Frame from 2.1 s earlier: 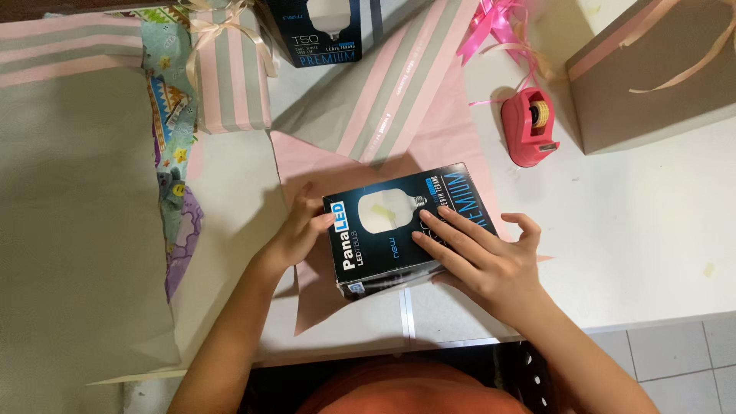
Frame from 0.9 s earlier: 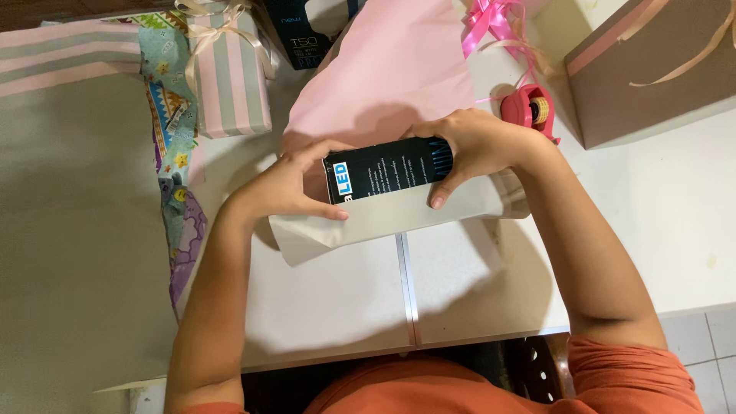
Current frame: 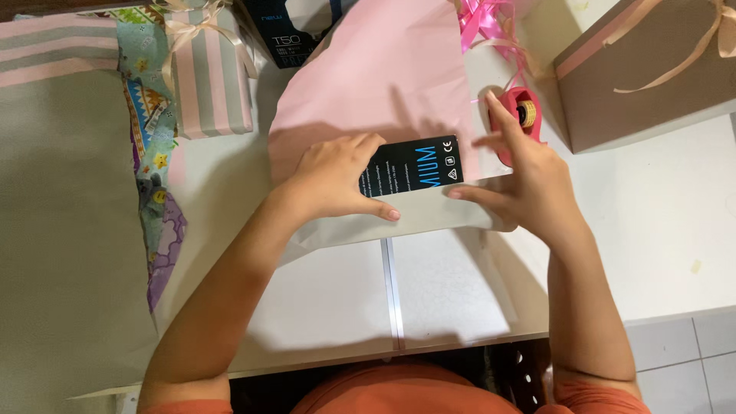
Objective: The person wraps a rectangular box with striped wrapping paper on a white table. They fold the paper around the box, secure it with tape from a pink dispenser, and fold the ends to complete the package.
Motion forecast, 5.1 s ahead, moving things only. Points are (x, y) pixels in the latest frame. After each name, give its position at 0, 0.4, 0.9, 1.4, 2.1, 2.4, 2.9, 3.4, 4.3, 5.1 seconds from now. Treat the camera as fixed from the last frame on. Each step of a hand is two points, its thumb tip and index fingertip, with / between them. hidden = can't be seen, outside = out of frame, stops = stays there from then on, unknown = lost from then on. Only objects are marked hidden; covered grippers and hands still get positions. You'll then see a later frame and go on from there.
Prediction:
left hand: (394, 226)/(378, 156) (395, 226)/(377, 154) (370, 117)/(382, 139) (360, 164)/(380, 143) (337, 139)/(346, 132) (313, 210)/(325, 162) (312, 185)/(330, 166) (268, 173)/(274, 157) (348, 217)/(309, 159) (371, 225)/(341, 166)
right hand: (456, 200)/(496, 105) (496, 155)/(522, 113) (399, 217)/(399, 157) (401, 220)/(390, 172) (398, 219)/(389, 171) (396, 220)/(386, 169) (397, 221)/(386, 170) (395, 218)/(385, 169) (395, 212)/(387, 166) (430, 198)/(419, 144)

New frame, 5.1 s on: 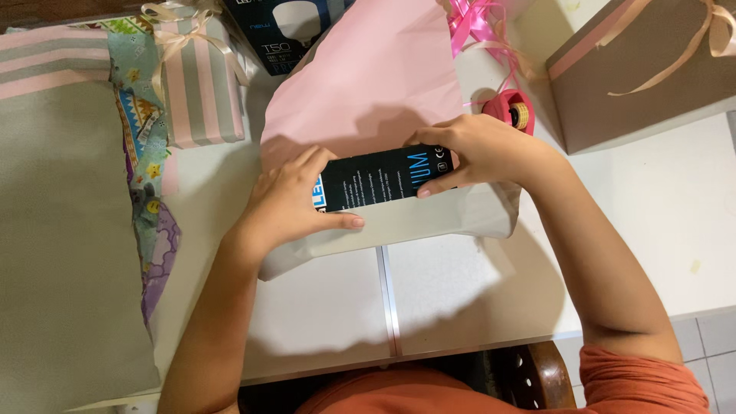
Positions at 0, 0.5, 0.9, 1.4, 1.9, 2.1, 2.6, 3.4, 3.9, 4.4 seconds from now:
piece of clear tape: hidden hidden hidden hidden hidden hidden (526, 149) (531, 149) (528, 153) (523, 165)
right hand: (422, 203)/(411, 150) (428, 208)/(410, 148) (424, 204)/(411, 154) (511, 152)/(538, 134) (515, 157)/(524, 152) (515, 156)/(527, 149) (514, 152)/(535, 160) (530, 147)/(526, 172) (519, 154)/(525, 169) (519, 165)/(525, 174)

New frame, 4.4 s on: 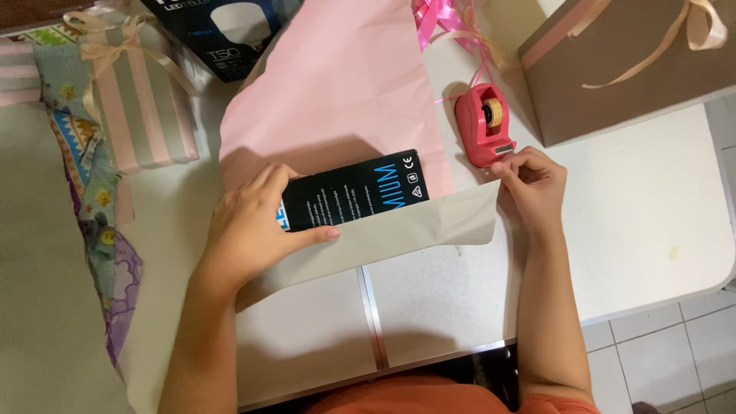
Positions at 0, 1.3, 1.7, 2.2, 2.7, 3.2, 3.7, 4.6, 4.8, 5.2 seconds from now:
black LED bulb box: (351, 193) (339, 196) (339, 196) (347, 199) (342, 197) (341, 196) (343, 198) (335, 207) stops
pink and grey wrapping paper sheet: (339, 138) (314, 143) (314, 143) (322, 147) (321, 145) (322, 145) (326, 144) stops
piece of clear tape: (501, 163) (313, 197) (320, 210) (318, 229) (311, 230) (307, 228) hidden hidden hidden hidden
left hand: (336, 239)/(292, 186) (319, 215)/(308, 196) (317, 225)/(309, 218) (308, 250)/(285, 181) (307, 247)/(282, 181) (306, 242)/(283, 181) (303, 240)/(281, 173) (267, 277)/(247, 241) (164, 251)/(167, 231) (146, 253)/(152, 236)
right hand: (497, 163)/(504, 173) (373, 156)/(322, 197) (329, 217)/(322, 199) (326, 247)/(327, 241) (315, 237)/(317, 227) (311, 223)/(319, 171) (435, 196)/(443, 192) (490, 155)/(492, 145) (489, 156)/(492, 151) (490, 156)/(501, 157)

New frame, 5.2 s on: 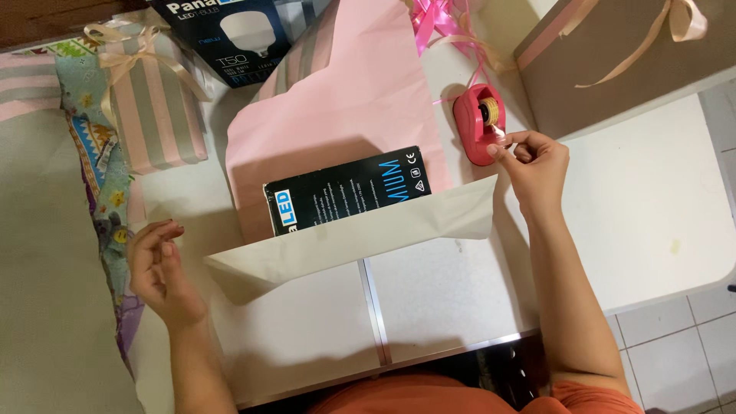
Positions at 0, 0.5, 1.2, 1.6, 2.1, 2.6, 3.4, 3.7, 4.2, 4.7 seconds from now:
piece of clear tape: (499, 133) (502, 147) (501, 146) (502, 149) (498, 160) (493, 172) (353, 244) (371, 253) (397, 200) (394, 207)
left hand: (167, 244)/(172, 228) (191, 229)/(201, 220) (215, 223)/(221, 219) (219, 224)/(224, 219) (220, 224)/(224, 218) (169, 280)/(158, 269) (356, 259)/(351, 252) (361, 260)/(354, 251) (392, 267)/(382, 228) (390, 265)/(383, 231)
right hand: (491, 147)/(501, 148) (504, 143)/(503, 161) (500, 143)/(502, 166) (495, 148)/(502, 161) (495, 158)/(504, 165) (591, 173)/(496, 178) (423, 237)/(362, 228) (381, 246)/(374, 232) (400, 213)/(401, 209) (395, 220)/(399, 212)

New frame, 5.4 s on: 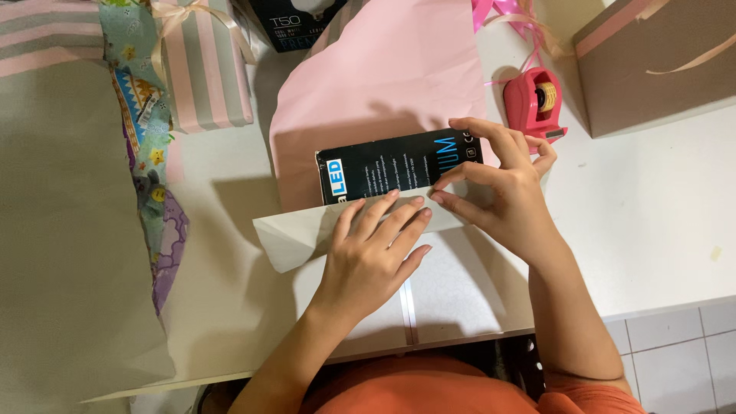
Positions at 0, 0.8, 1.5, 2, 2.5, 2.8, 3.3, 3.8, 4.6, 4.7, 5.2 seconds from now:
black LED bulb box: (399, 166) (399, 166) (398, 173) (401, 176) (402, 178) (405, 184) (412, 191) (417, 194) stops
striped gift box with ribbon bow: (207, 63) (207, 63) (207, 63) (207, 63) (207, 63) (207, 63) (207, 63) (191, 89) (198, 77) (195, 72) (189, 47)
left hand: (425, 247)/(426, 213) (390, 237)/(385, 194) (328, 140)/(351, 124) (358, 163)/(379, 119) (357, 171)/(380, 124) (353, 151)/(376, 121) (293, 147)/(303, 119) (267, 151)/(257, 96) (266, 141)/(180, 88) (263, 141)/(181, 80) (237, 120)/(166, 55)
right hand: (433, 203)/(441, 191) (438, 151)/(443, 102) (362, 175)/(359, 152) (375, 192)/(364, 155) (377, 195)/(369, 166) (385, 203)/(392, 183) (390, 211)/(368, 176) (396, 213)/(373, 177) stops

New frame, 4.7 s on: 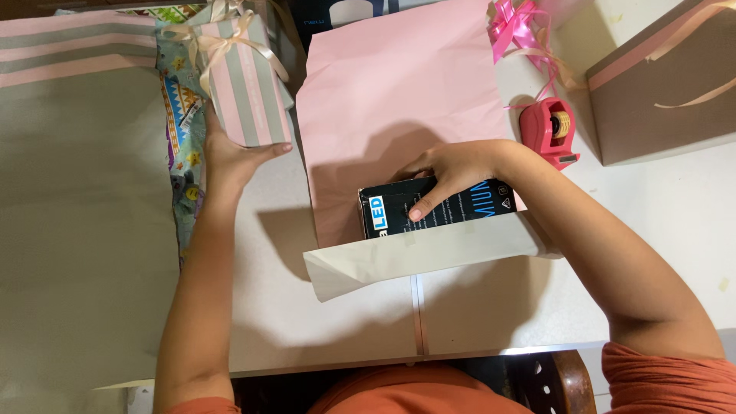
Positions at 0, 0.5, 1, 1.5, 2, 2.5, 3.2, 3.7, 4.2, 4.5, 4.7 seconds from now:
black LED bulb box: (436, 206) (437, 209) (437, 208) (437, 204) (435, 204) (435, 204) (435, 204) (442, 243) (437, 212) (431, 192) (429, 185)
pink and grey wrapping paper sheet: (407, 138) (407, 142) (407, 141) (409, 139) (409, 136) (409, 137) (410, 139) (404, 173) (404, 160) stops
striped gift box with ribbon bow: (245, 80) (240, 58) (241, 65) (247, 64) stops
left hand: (291, 147)/(222, 86) (270, 126)/(211, 62) (281, 123)/(205, 83) (336, 154)/(350, 146) (391, 196)/(412, 146) (380, 172)/(405, 154) (386, 184)/(408, 150) (372, 168)/(387, 138) (356, 133)/(376, 117) (356, 134)/(376, 127) (355, 134)/(376, 132)
right hand: (416, 223)/(393, 191) (419, 226)/(393, 191) (417, 225)/(391, 192) (414, 221)/(398, 188) (415, 218)/(410, 193) (418, 214)/(415, 191) (452, 283)/(388, 189) (487, 309)/(395, 234) (485, 276)/(393, 200) (479, 240)/(409, 151) (468, 225)/(407, 155)

